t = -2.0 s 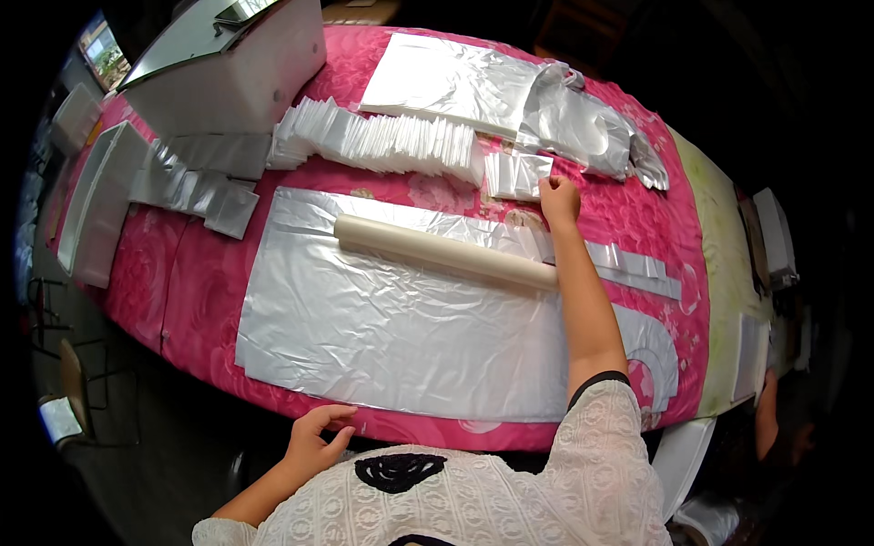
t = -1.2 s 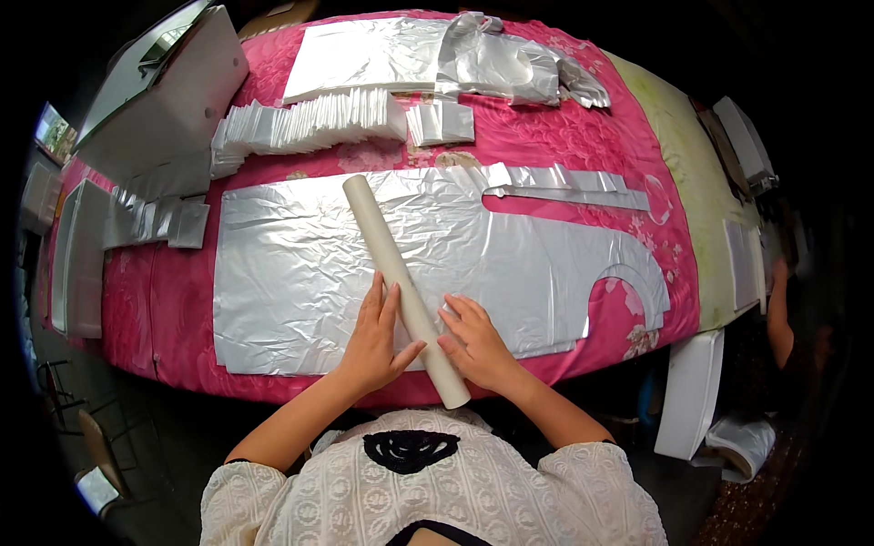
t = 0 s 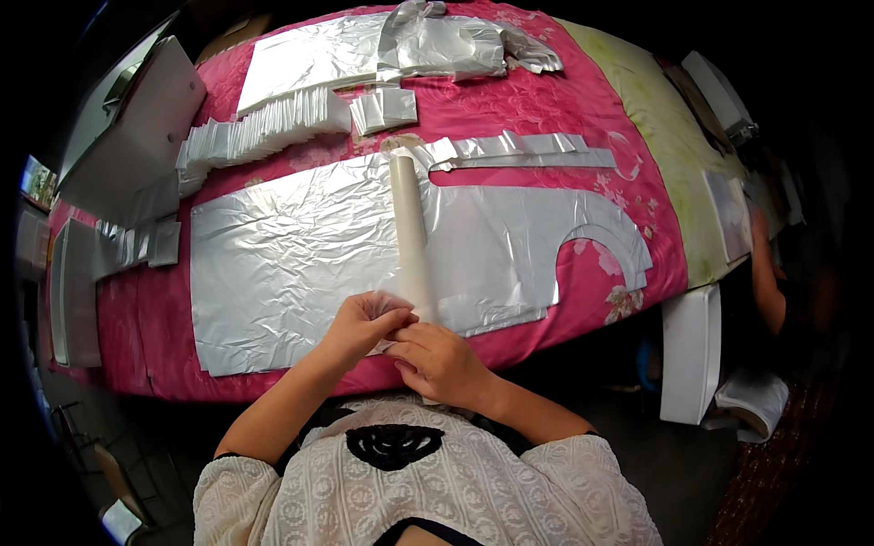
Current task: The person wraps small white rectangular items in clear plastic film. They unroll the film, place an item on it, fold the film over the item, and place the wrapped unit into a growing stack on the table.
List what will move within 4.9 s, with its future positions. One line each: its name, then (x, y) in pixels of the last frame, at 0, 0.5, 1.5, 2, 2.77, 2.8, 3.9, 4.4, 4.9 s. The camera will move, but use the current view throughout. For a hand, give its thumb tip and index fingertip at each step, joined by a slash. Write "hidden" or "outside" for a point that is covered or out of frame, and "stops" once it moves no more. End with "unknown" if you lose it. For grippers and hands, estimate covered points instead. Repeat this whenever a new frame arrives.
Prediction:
white roller tube: (415, 273) (422, 279) (423, 276) (416, 264) (416, 264) (416, 264) (416, 264) (384, 288) (234, 316)
thin white plastic apron: (376, 259) (341, 267) (327, 263) (330, 259) (308, 256) (308, 259) (314, 268) (299, 270) (249, 290)
left hand: (400, 311)/(405, 306) (227, 310)/(233, 314) (413, 299)/(401, 249) (414, 298)/(401, 250) (421, 297)/(412, 249) (423, 297)/(414, 249) (332, 280)/(290, 241) (272, 309)/(232, 272) (221, 408)/(200, 378)
right hand: (397, 365)/(394, 351) (430, 387)/(452, 384) (414, 213)/(419, 229) (585, 109)/(559, 105) (180, 337)/(175, 274) (178, 351)/(167, 288) (579, 144)/(608, 138) (383, 339)/(367, 289) (256, 331)/(239, 306)

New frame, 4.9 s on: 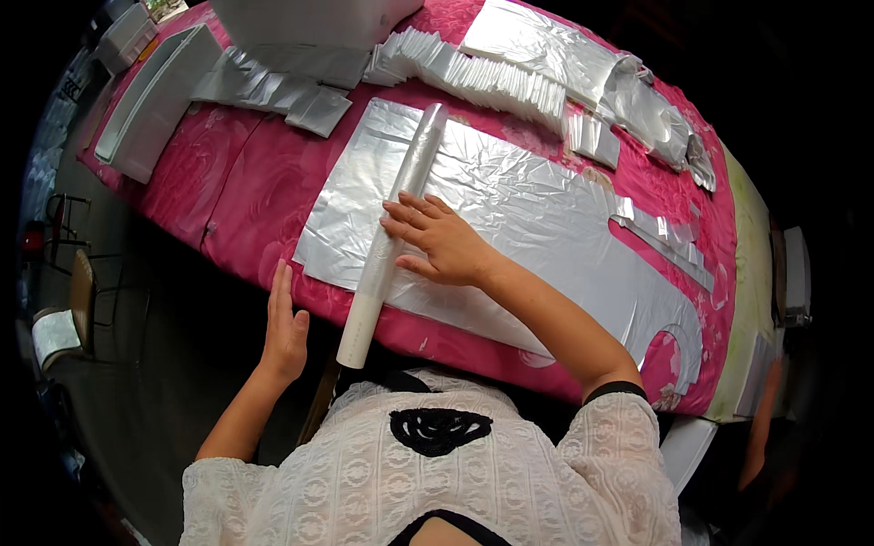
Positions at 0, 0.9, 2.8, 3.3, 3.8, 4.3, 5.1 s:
white roller tube: (392, 232) (434, 220) (412, 363) (505, 284) (507, 280) (584, 252) (537, 185)
thin white plastic apron: (395, 212) (446, 186) (565, 260) (531, 248) (521, 244) (506, 264) (505, 257)
left hand: (305, 314)/(286, 266) (410, 343)/(404, 323) (345, 397)/(357, 378) (470, 331)/(502, 299) (481, 380)/(500, 321) (474, 376)/(503, 327) (484, 380)/(501, 331)
right hand: (394, 257)/(386, 222) (414, 189)/(429, 176) (635, 218)/(631, 223) (569, 193)/(568, 197) (514, 288)/(518, 259) (585, 275)/(593, 247) (534, 200)/(540, 174)

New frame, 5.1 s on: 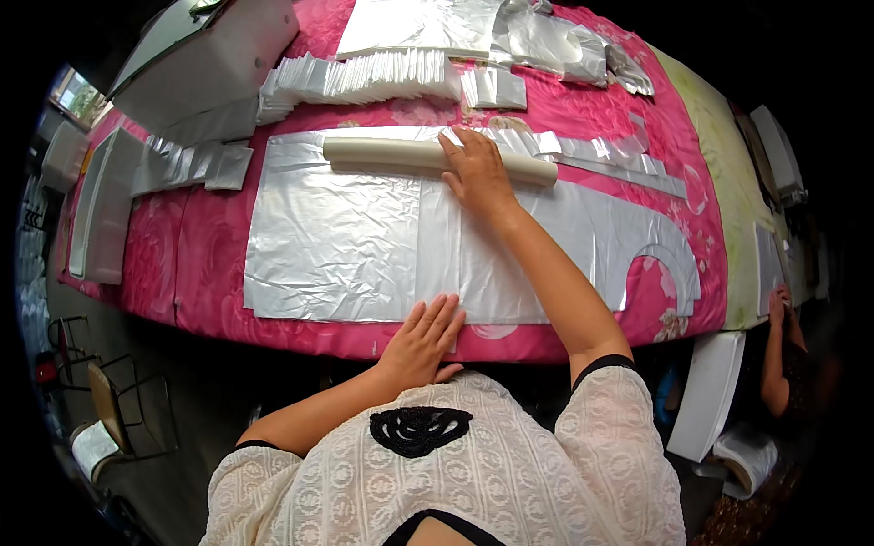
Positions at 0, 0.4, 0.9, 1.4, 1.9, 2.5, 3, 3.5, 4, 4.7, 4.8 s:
thin white plastic apron: (438, 239) (439, 255) (440, 262) (440, 270) (444, 236) (441, 238) (445, 273) (440, 251) stops
left hand: (460, 366)/(459, 312) (429, 360)/(440, 336) (431, 345)/(431, 323) (419, 295)/(433, 264) (449, 276)/(435, 225) (430, 275)/(433, 250) (431, 318)/(434, 305) (426, 278)/(418, 243) (441, 265)/(419, 212) (427, 298)/(419, 259) (398, 327)/(405, 310)
right hand: (446, 172)/(441, 145) (462, 290)/(438, 264) (463, 291)/(443, 271) (460, 278)/(450, 267) (456, 237)/(461, 250) (458, 254)/(449, 223) (470, 282)/(454, 276) (461, 260)/(464, 262) (457, 252)/(466, 261) (457, 249)/(463, 222) (425, 248)/(427, 208)

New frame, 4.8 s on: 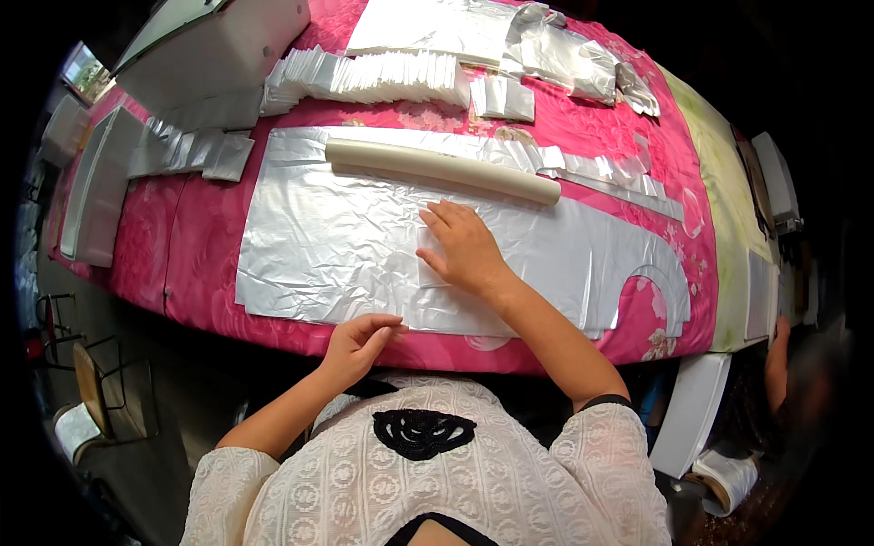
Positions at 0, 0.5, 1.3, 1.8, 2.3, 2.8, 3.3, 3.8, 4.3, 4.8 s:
white roller tube: (444, 168) (444, 168) (444, 168) (444, 168) (444, 168) (444, 168) (450, 239) (488, 266) (504, 269) (502, 272)
thin white plastic apron: (440, 255) (480, 183) (522, 109) hidden hidden hidden hidden hidden hidden hidden
thin white plastic apron: (392, 239) (392, 239) (392, 239) (392, 239) (392, 239) (392, 239) (392, 239) (392, 239) (497, 249) (412, 243)
small stack of folded plastic packets: (503, 98) (503, 98) (501, 104) (488, 87) (474, 87) stops
left hand: (392, 331)/(400, 314) (350, 365)/(352, 357) (497, 109)/(471, 108) (513, 105)/(469, 93) (483, 144)/(460, 84) (395, 243)/(384, 184) (452, 307)/(443, 249) (497, 323)/(499, 273) (518, 323)/(522, 274) (340, 267)/(343, 267)
right hand: (424, 254)/(429, 215) (345, 359)/(335, 337) (521, 116)/(535, 116) (495, 110)/(488, 112) (476, 130)/(488, 96) (465, 136)/(492, 102) (480, 308)/(489, 271) (632, 258)/(639, 242) (627, 264)/(635, 267) (476, 367)/(504, 355)

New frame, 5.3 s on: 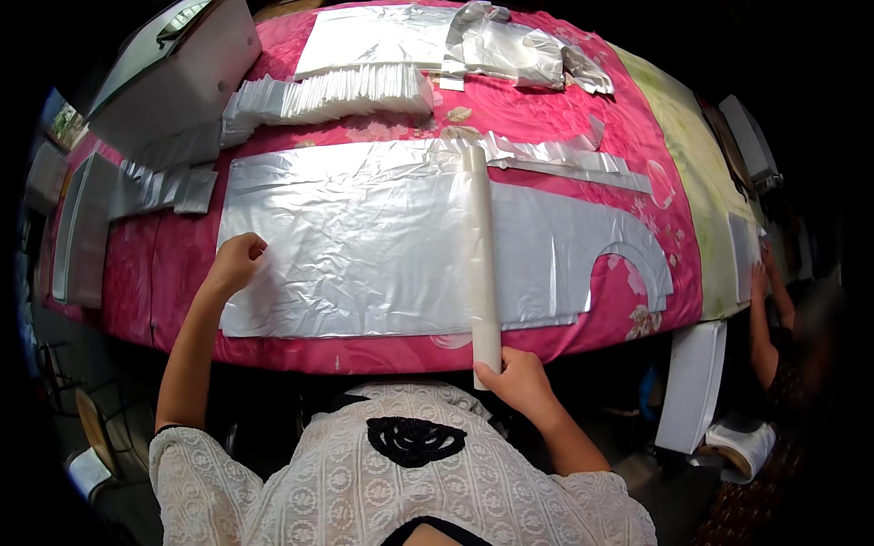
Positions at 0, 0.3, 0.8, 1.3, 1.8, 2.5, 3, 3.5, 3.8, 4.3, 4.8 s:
white roller tube: (481, 268) (480, 272) (476, 267) (479, 265) (479, 265) (481, 261) (380, 269) (282, 268) (257, 265) (328, 223) (372, 257)
thin white plastic apron: (369, 246) (362, 233) (372, 239) (368, 239) (365, 235) (346, 243) (306, 252) (272, 255) (252, 243) (321, 197) (378, 221)
left hand: (262, 255)/(264, 249) (406, 247)/(422, 222) (461, 277)/(457, 233) (460, 278)/(457, 234) (464, 280)/(462, 235) (468, 279)/(467, 236) (291, 299)/(281, 261) (267, 375)/(252, 349) (279, 373)/(256, 353) (334, 369)/(322, 338) (356, 363)/(372, 333)
right hand: (477, 367)/(490, 364) (481, 374)/(495, 370) (467, 278)/(492, 291) (535, 137)/(528, 132) (621, 84)/(609, 67) (431, 270)/(425, 233) (328, 378)/(299, 344) (268, 291)/(253, 264) (232, 283)/(223, 238) (287, 218)/(311, 200) (349, 224)/(362, 216)

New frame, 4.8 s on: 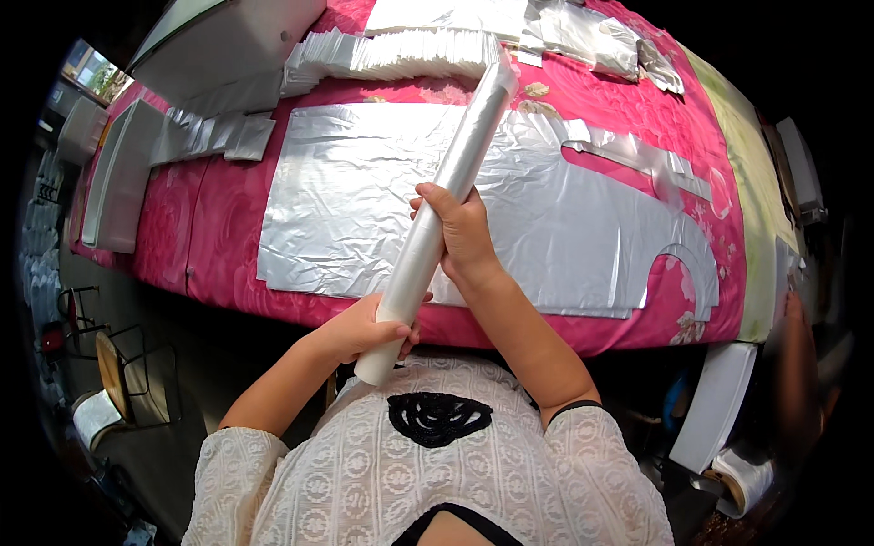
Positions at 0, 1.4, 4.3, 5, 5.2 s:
white roller tube: (437, 221) (408, 296) (471, 231) (569, 181) (530, 206)
thin white plastic apron: (451, 184) (450, 240) (478, 205) (475, 210) (473, 217)
left hand: (412, 330)/(427, 300) (378, 354)/(388, 357) (470, 335)/(479, 284) (472, 342)/(483, 280) (474, 349)/(484, 290)
right hand: (422, 184)/(433, 178) (493, 172)/(500, 183) unknown

